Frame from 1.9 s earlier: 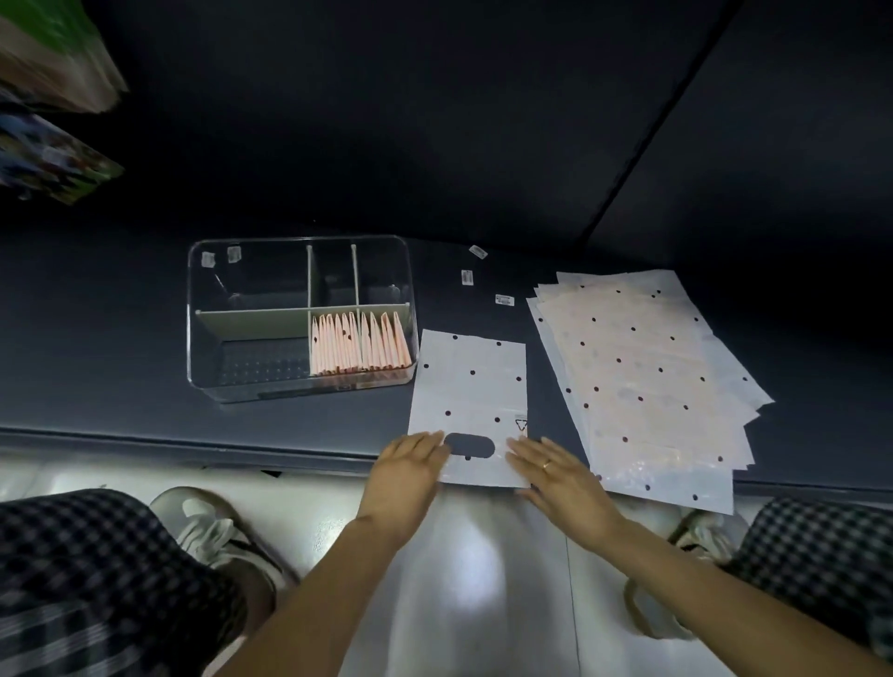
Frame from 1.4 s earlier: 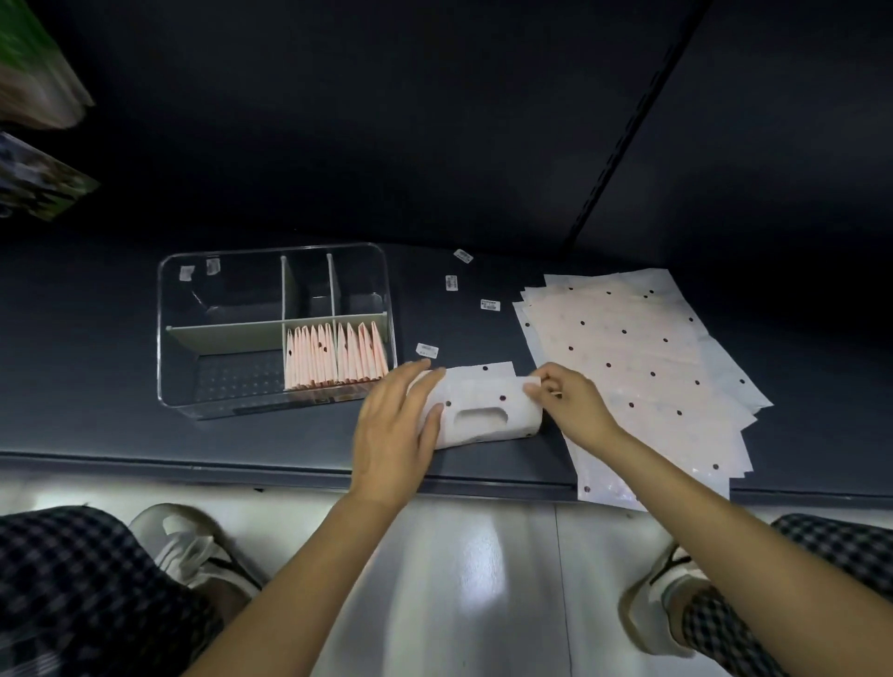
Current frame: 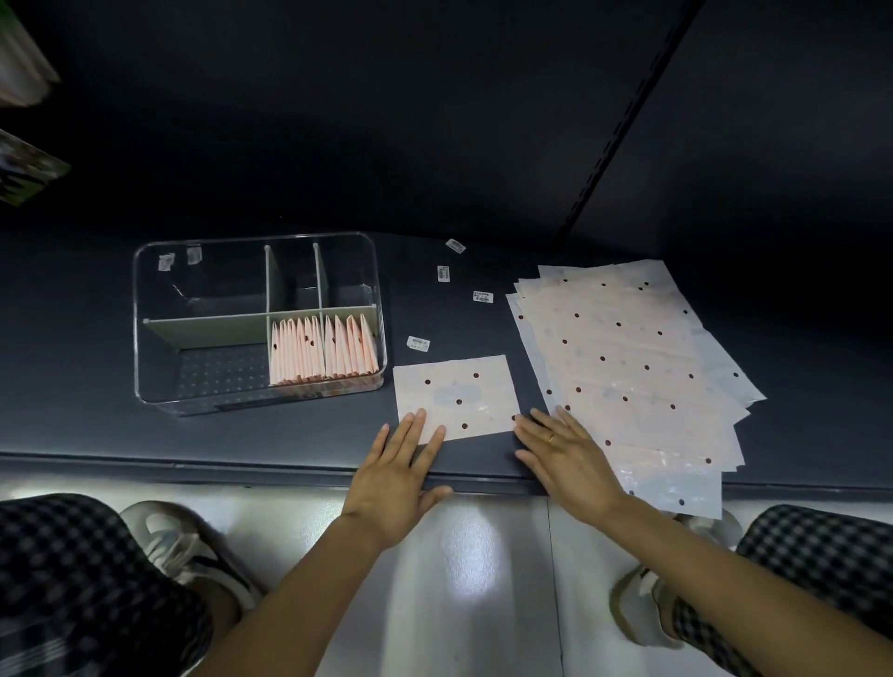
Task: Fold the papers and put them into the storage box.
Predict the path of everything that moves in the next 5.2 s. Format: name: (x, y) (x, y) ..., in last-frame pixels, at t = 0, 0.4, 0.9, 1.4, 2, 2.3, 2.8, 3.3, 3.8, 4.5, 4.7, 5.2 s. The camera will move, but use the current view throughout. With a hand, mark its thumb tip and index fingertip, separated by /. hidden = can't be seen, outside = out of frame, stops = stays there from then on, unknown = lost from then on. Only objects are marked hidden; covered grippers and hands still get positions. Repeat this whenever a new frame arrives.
pink polka-dot plastic bag: (456, 399) (456, 398) (468, 416) (470, 411) (469, 409) (467, 417) (471, 433) (481, 446) (503, 464) (488, 455) (499, 437) (423, 358)
left hand: (451, 480)/(442, 420) (447, 452)/(441, 416) (411, 419)/(405, 426) (478, 449)/(466, 394) (477, 464)/(483, 412) (460, 444)/(457, 408) (461, 438)/(468, 439) (471, 442)/(478, 446) (468, 420)/(483, 421) (473, 410)/(482, 422) (487, 445)/(483, 451) (432, 392)/(432, 379)
right hand: (522, 455)/(522, 431) (496, 431)/(501, 433) (511, 417)/(513, 420) (514, 403)/(525, 411) (477, 398)/(482, 374) (468, 412)/(480, 402) (473, 427)/(478, 432) (494, 441)/(482, 445) (521, 426)/(513, 426) (505, 408)/(490, 414) (518, 395)/(506, 401) (432, 369)/(423, 390)

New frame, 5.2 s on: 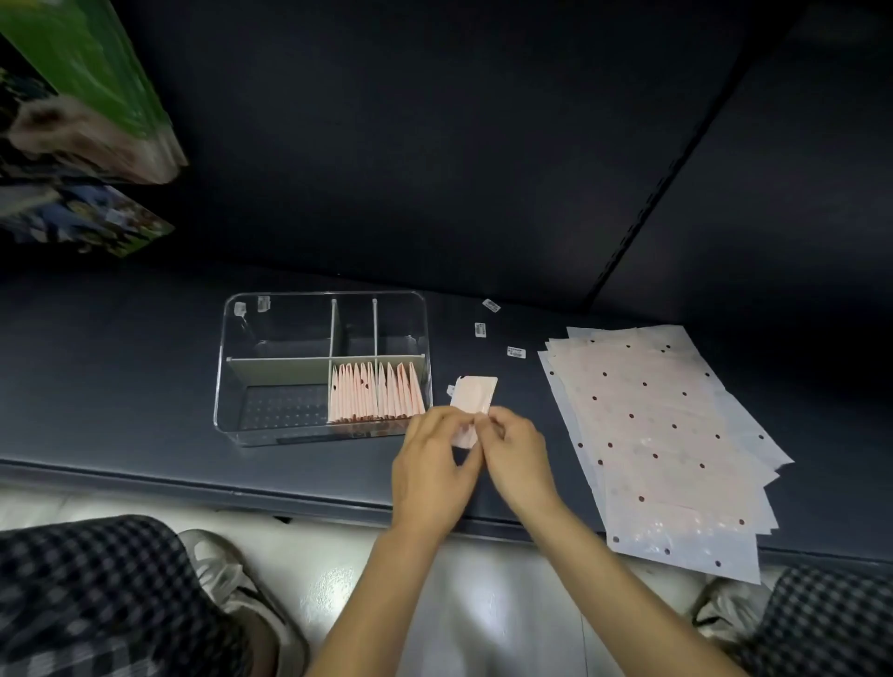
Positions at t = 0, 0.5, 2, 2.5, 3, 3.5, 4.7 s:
pink polka-dot plastic bag: (472, 403) (432, 376) hidden hidden hidden hidden hidden
pink polka-dot plastic bag: (668, 454) (668, 454) (664, 455) (608, 480) (562, 480) (553, 472) (560, 462)
clear divided storage box: (324, 366) (324, 366) (382, 338) (403, 343) stops
left hand: (479, 434)/(479, 422) (424, 416)/(412, 390) (439, 389)/(403, 355) (568, 529)/(570, 475) (503, 470)/(511, 486) (495, 450)/(477, 440) (553, 558)/(541, 489)
right hand: (479, 413)/(470, 432) (444, 365)/(448, 375) (612, 520)/(631, 466) (565, 504)/(548, 503) (669, 459)/(641, 454) (606, 442)/(641, 461) (574, 563)/(574, 494)

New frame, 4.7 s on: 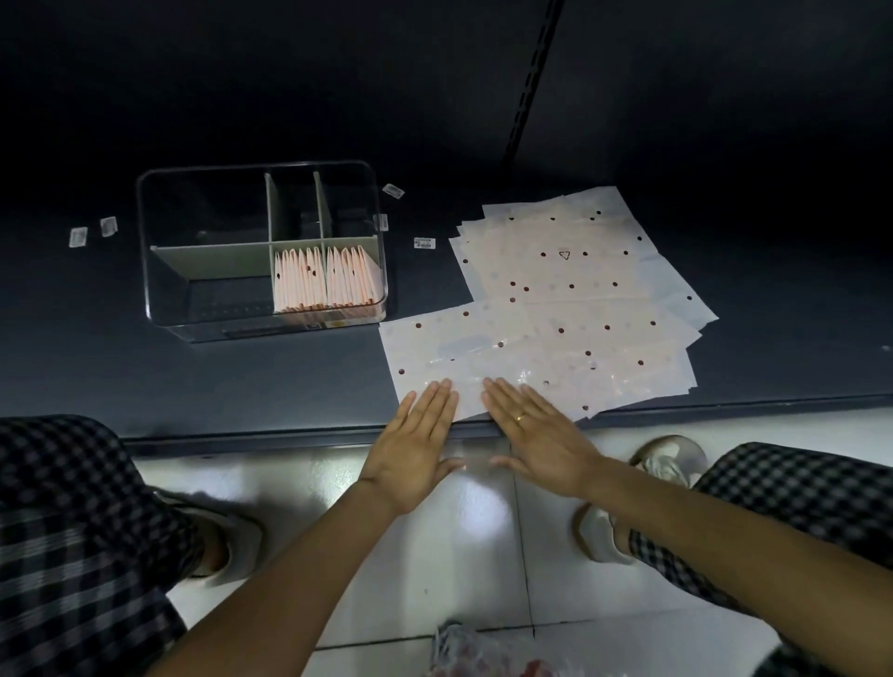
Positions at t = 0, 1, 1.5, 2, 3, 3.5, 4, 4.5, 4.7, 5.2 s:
pink polka-dot plastic bag: (474, 357) (482, 359) (477, 356) (473, 353) (474, 355) (475, 357) (459, 390) (449, 384) (445, 368) (442, 362)
left hand: (466, 453)/(451, 389) (431, 395)/(425, 382) (412, 362)/(398, 349) (479, 399)/(460, 340) (469, 410)/(447, 349) (454, 388)/(444, 351) (467, 463)/(463, 395) (427, 425)/(447, 403) (434, 408)/(440, 401) (418, 386)/(412, 394)
right hand: (487, 454)/(487, 388) (534, 375)/(535, 382) (533, 328)/(555, 340) (526, 322)/(542, 330) (516, 355)/(515, 319) (519, 353)/(522, 346) (496, 428)/(500, 424) (486, 434)/(460, 394) (464, 396)/(457, 397) (464, 370)/(484, 381)

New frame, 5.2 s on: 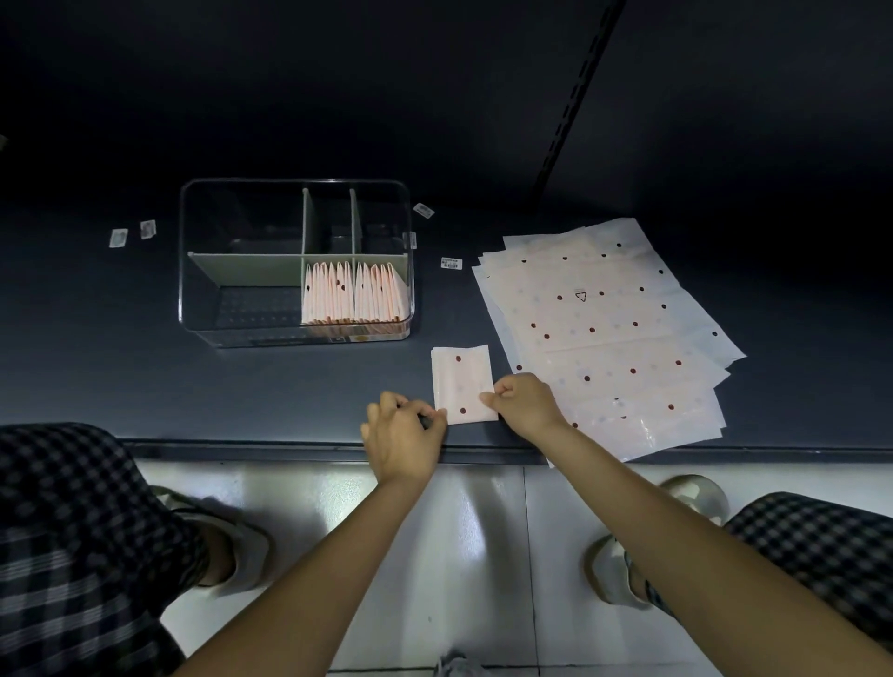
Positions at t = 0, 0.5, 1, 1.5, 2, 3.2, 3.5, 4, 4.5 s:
pink polka-dot plastic bag: (463, 384) (464, 384) (462, 391) (456, 413) (392, 294) (199, 237) (206, 231) (226, 228) (226, 228)
left hand: (437, 406)/(431, 414) (475, 445)/(459, 378) (424, 442)/(444, 406) (455, 375)/(450, 401) (328, 317)/(329, 302) (287, 342)/(283, 332) (261, 324)/(265, 331) (401, 364)/(399, 357) (450, 449)/(453, 398)
right hand: (484, 393)/(505, 406) (482, 393)/(493, 408) (490, 401)/(502, 384) (463, 370)/(476, 385) (407, 271)/(395, 283) (154, 250)/(208, 243) (191, 264)/(239, 254) (528, 381)/(529, 333) (580, 414)/(578, 408)

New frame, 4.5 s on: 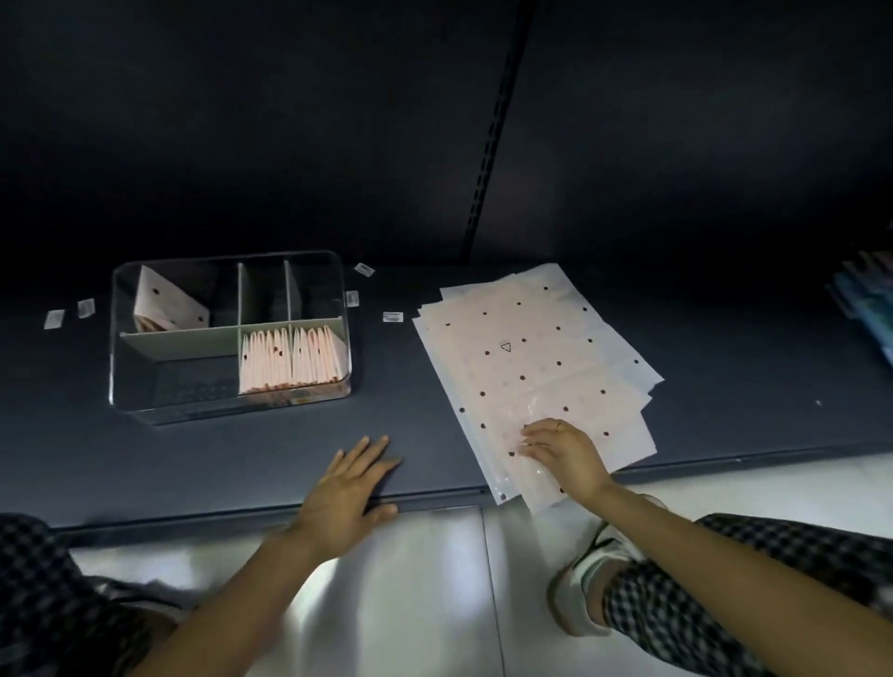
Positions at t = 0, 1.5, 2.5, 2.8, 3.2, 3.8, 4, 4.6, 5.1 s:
pink polka-dot plastic bag: (548, 405) (415, 444) (412, 458) (415, 459) (416, 453) (405, 454) (408, 454) (406, 457) (411, 474)
left hand: (399, 499)/(401, 447) (397, 518)/(385, 455) (351, 542)/(374, 511) (354, 466)/(359, 474) (356, 458)/(350, 433) (403, 503)/(376, 434) (398, 503)/(377, 436) (370, 518)/(352, 444) (395, 519)/(394, 461)
right hand: (523, 450)/(522, 444) (491, 421)/(495, 421) (481, 526)/(458, 485) (466, 468)/(470, 465) (473, 432)/(493, 451) (437, 431)/(444, 411) (358, 487)/(367, 431) (447, 433)/(445, 404) (450, 494)/(452, 487)

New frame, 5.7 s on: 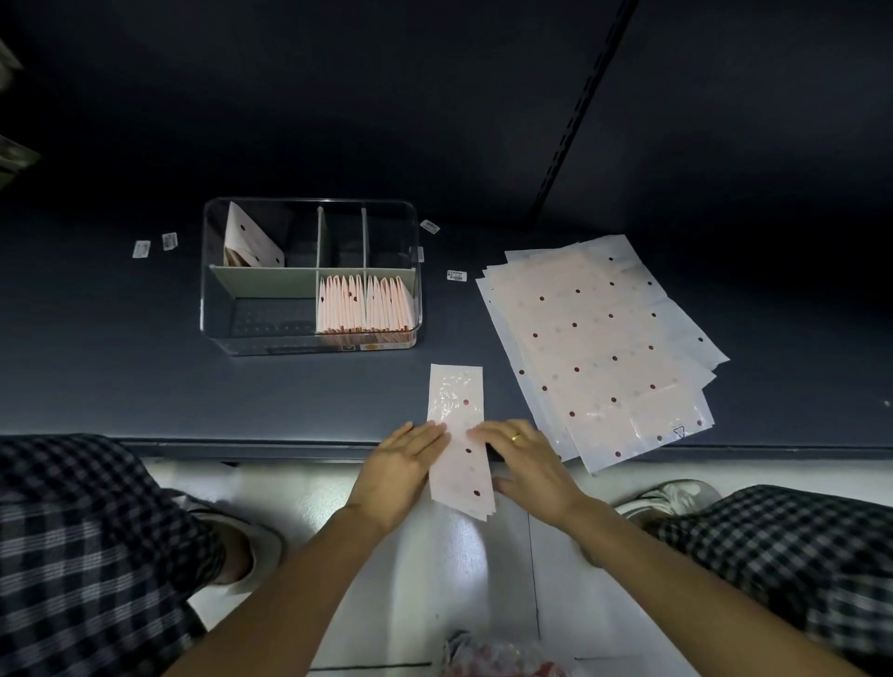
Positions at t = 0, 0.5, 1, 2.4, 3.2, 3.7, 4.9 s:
pink polka-dot plastic bag: (250, 240) (250, 240) (250, 240) (250, 240) (246, 235) (216, 222) (219, 230)
pink polka-dot plastic bag: (459, 438) (456, 403) (454, 403) (303, 298) (246, 205) (213, 218) (257, 235)
left hand: (409, 487)/(443, 445) (429, 426)/(425, 432) (423, 440)/(437, 425) (298, 214)/(295, 242) (233, 251)/(243, 220) (201, 243)/(215, 234) (434, 453)/(444, 408)
right hand: (487, 474)/(470, 433) (474, 418)/(481, 425) (474, 418)/(481, 420) (323, 239)/(324, 253) (275, 188)/(278, 200) (208, 236)/(226, 233) (577, 424)/(584, 395)

